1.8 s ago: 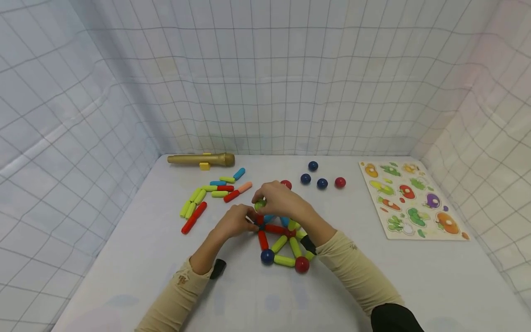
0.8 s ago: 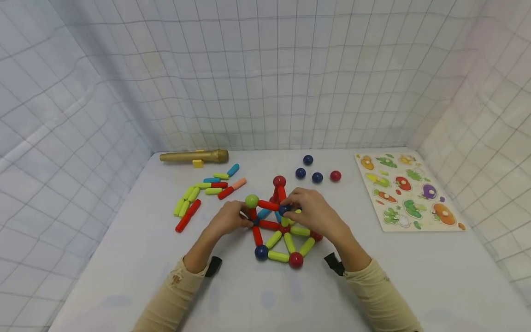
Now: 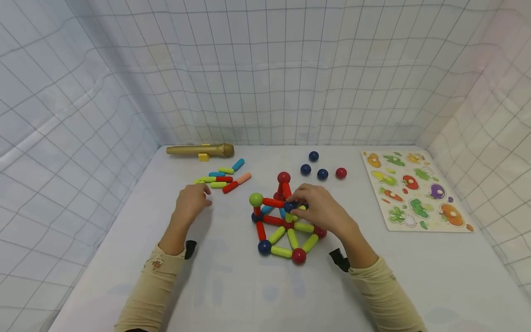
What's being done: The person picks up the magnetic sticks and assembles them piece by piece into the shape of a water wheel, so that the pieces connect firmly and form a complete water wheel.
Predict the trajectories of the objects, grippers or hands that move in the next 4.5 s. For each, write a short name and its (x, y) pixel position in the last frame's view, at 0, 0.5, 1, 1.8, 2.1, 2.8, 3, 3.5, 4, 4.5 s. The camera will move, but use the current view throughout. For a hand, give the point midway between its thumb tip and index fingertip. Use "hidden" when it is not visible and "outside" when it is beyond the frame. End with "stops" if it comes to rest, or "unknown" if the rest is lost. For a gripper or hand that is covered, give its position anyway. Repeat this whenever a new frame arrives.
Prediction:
red magnetic stick: (200, 200) (204, 194) (240, 197) (283, 214) (282, 213) (272, 199) stops
red magnetic stick: (187, 215) (187, 215) (187, 215) (187, 215) (187, 215) (187, 215) (187, 215) (192, 209) (247, 200) (257, 203)
lime green magnetic ball: (256, 199) (256, 199) (256, 199) (256, 198) (256, 198) (277, 178) stops
left hand: (206, 201) (195, 194) (232, 198) (269, 218) (257, 243) (247, 213) (231, 209) (186, 209) (235, 197) (248, 203)

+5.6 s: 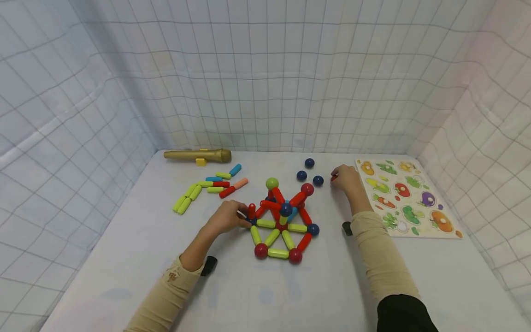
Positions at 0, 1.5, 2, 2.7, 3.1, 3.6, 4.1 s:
red magnetic stick: (251, 211) (252, 213) (252, 213) (259, 198) stops
red magnetic ball: (334, 177) (251, 202) (251, 201) (260, 188) stops
lime green magnetic ball: (272, 184) (273, 180) (271, 183) (287, 180) stops
left hand: (243, 220) (243, 221) (242, 219) (231, 190) (223, 189) stops
right hand: (324, 177) (245, 201) (283, 210) (274, 211) stops

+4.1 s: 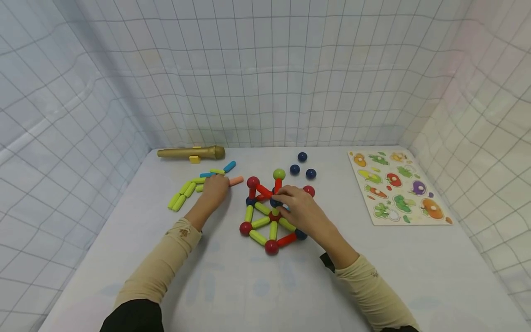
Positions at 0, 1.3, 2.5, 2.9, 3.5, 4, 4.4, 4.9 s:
pink magnetic stick: (236, 181) (246, 193) (237, 199) (243, 215) stops
dark blue magnetic ball: (311, 173) (311, 173) (311, 173) (311, 173) (311, 173) (311, 173) (309, 173) (257, 172)
left hand: (217, 186) (252, 194) (232, 202) (238, 218) (236, 228) stops

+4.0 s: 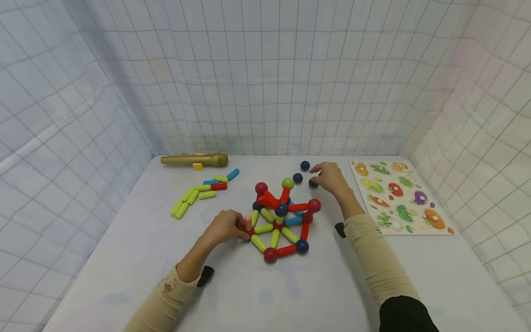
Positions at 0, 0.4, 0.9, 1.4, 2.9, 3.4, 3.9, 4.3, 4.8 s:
red magnetic stick: (269, 202) (269, 202) (268, 202) hidden (263, 210) stops
dark blue magnetic ball: (313, 183) (312, 180) (263, 179) (247, 202) (247, 210) stops
lime green magnetic stick: (207, 195) (207, 195) (207, 195) (207, 195) hidden (216, 191) (247, 193) (250, 195) (254, 199)
left hand: (240, 233) (239, 233) (239, 233) (240, 233) (215, 205) (209, 192) (236, 190) (242, 195) (245, 198)
right hand: (302, 175) (302, 179) (258, 181) (238, 205) (302, 206) stops

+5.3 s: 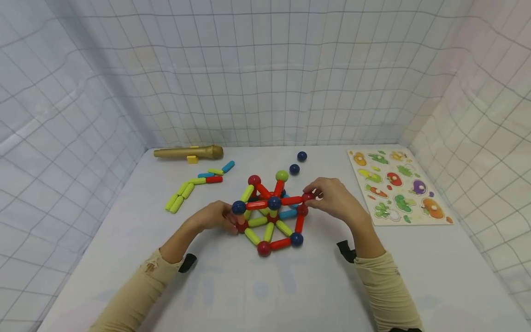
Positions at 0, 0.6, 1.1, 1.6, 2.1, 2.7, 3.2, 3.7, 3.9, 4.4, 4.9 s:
red magnetic stick: (264, 191) (266, 198) (266, 198) (265, 199) (265, 199) (265, 198) (263, 202) stops
red magnetic stick: (254, 192) (248, 207) (247, 208) (247, 208) (248, 208) (247, 208) (245, 213) (245, 214) (246, 214) (254, 225) (255, 227)
red magnetic ball: (255, 181) (248, 196) (248, 197) (248, 197) (248, 196) (248, 196) (246, 201) (246, 202) (246, 201) (253, 214) (254, 216)
red magnetic stick: (256, 205) (272, 212) (272, 213) (271, 213) (271, 213) (271, 213) (271, 216) (271, 217) (272, 217) (284, 209) (285, 209)
pink magnetic stick: (241, 219) (261, 238) (261, 238) (261, 239) (261, 239) (260, 238) (262, 243) (262, 244) (263, 243) (289, 236) (291, 235)
dark blue magnetic ball: (238, 207) (260, 227) (259, 227) (260, 227) (260, 227) (259, 227) (261, 231) (261, 232) (262, 232) (288, 225) (290, 224)
lime green magnetic stick: (247, 193) (253, 210) (255, 211) (254, 211) (253, 211) (253, 210) (253, 216) (253, 217) (253, 216) (269, 219) (271, 219)
lime green magnetic stick: (177, 205) (177, 205) (178, 206) (180, 207) (238, 185) (253, 183) (256, 192) (256, 192) (256, 191) (251, 199) (251, 199)
lime green magnetic ball: (282, 176) (266, 177) (266, 177) (265, 178) (265, 177) (265, 177) (267, 178) (266, 178) (265, 179) (249, 184) (247, 186)
left hand: (230, 225) (243, 243) (176, 197) (179, 198) (233, 175) (247, 177) (250, 189) (253, 189) (252, 188) (244, 198) (189, 189)
right hand: (296, 198) (292, 180) (291, 179) (291, 178) (291, 178) (290, 178) (288, 178) (276, 193) (269, 203) (270, 193) (269, 194)

